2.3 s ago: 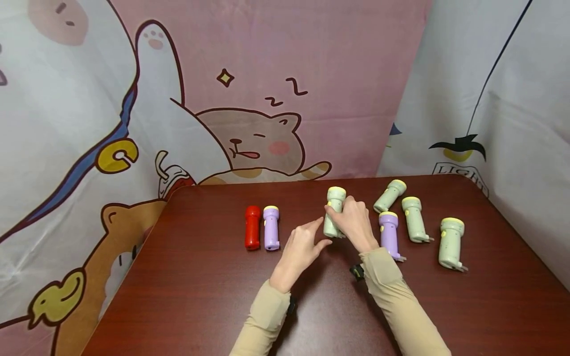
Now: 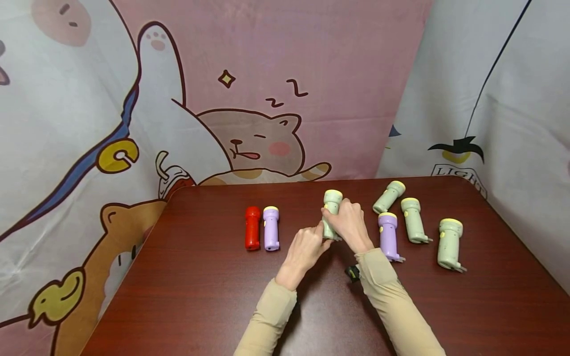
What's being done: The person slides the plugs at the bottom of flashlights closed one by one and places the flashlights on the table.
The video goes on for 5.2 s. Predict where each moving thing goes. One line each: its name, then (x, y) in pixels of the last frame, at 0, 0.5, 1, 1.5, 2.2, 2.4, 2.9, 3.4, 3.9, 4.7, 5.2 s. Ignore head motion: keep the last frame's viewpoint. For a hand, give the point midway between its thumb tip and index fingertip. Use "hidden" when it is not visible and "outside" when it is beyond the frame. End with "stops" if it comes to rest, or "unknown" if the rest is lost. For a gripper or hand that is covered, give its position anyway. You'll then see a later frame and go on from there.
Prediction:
pale green flashlight: (331, 215) (331, 215) (331, 216) (331, 215) (331, 216) (331, 216) (330, 217) (329, 218) (327, 217) (327, 220) (321, 220)
left hand: (331, 235) (329, 233) (328, 233) (328, 233) (327, 233) (326, 234) (325, 235) (325, 236) (325, 238) (282, 222) (273, 231)
right hand: (334, 211) (333, 212) (332, 212) (332, 213) (332, 213) (332, 213) (332, 213) (331, 214) (330, 215) (331, 217) (324, 218)

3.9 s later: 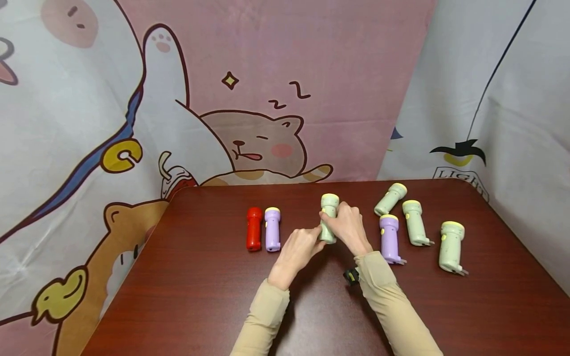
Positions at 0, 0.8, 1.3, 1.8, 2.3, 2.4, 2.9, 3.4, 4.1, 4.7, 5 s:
pale green flashlight: (329, 219) (329, 221) (322, 222) (309, 224) (297, 227) (296, 228) (292, 229) stops
left hand: (326, 240) (283, 223) (275, 231) stops
right hand: (332, 216) (332, 218) (325, 219) (311, 221) (298, 223) (296, 223) (293, 225) (292, 226) (294, 224) (321, 215) (348, 211)

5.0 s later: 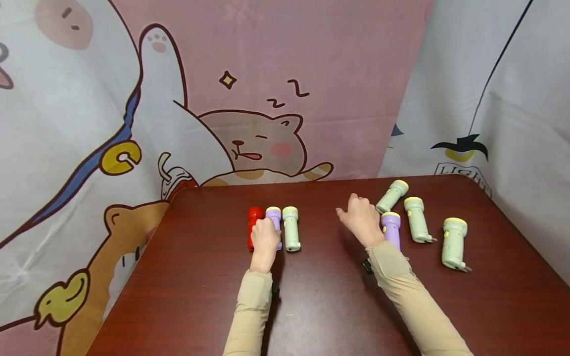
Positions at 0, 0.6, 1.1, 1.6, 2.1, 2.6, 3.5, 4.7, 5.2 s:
purple flashlight: (392, 236) (392, 236) (391, 237) (391, 237) (391, 237) (387, 230) (370, 214) (347, 212) (341, 213)
left hand: (278, 231) (277, 231) (277, 231) (277, 231) (278, 231) (279, 232) (281, 225) (320, 220) (332, 227)
right hand: (349, 209) (396, 218) (397, 229) (395, 233) (395, 232) (392, 226) (376, 214) (351, 211) (346, 211)

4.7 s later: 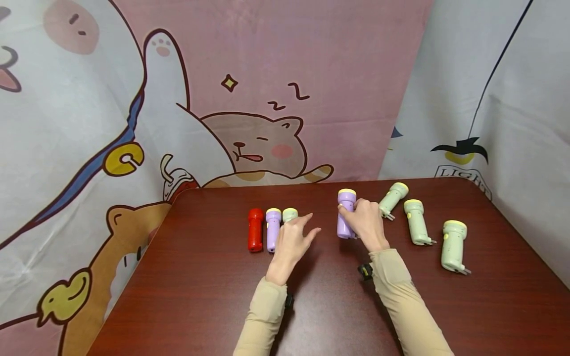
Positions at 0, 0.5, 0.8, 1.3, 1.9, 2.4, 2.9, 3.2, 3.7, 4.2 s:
purple flashlight: (346, 214) (340, 215) (338, 216) (336, 217) stops
left hand: (319, 222) (332, 229) (337, 231) (339, 232) (338, 232) stops
right hand: (350, 212) (345, 213) (342, 214) (339, 216) stops

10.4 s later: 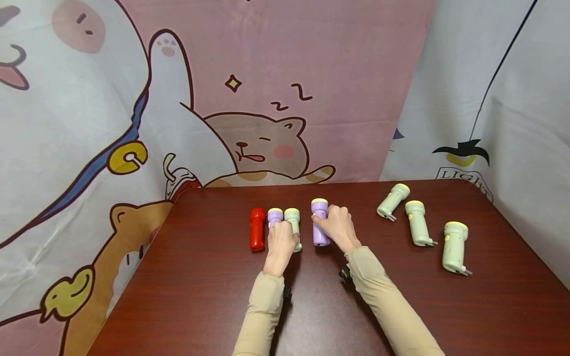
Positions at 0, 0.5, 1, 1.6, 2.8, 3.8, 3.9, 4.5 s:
purple flashlight: (321, 222) (313, 227) (310, 229) stops
right hand: (323, 219) (315, 224) (311, 226) (311, 227) (310, 228) (314, 224) (317, 223) (349, 202)

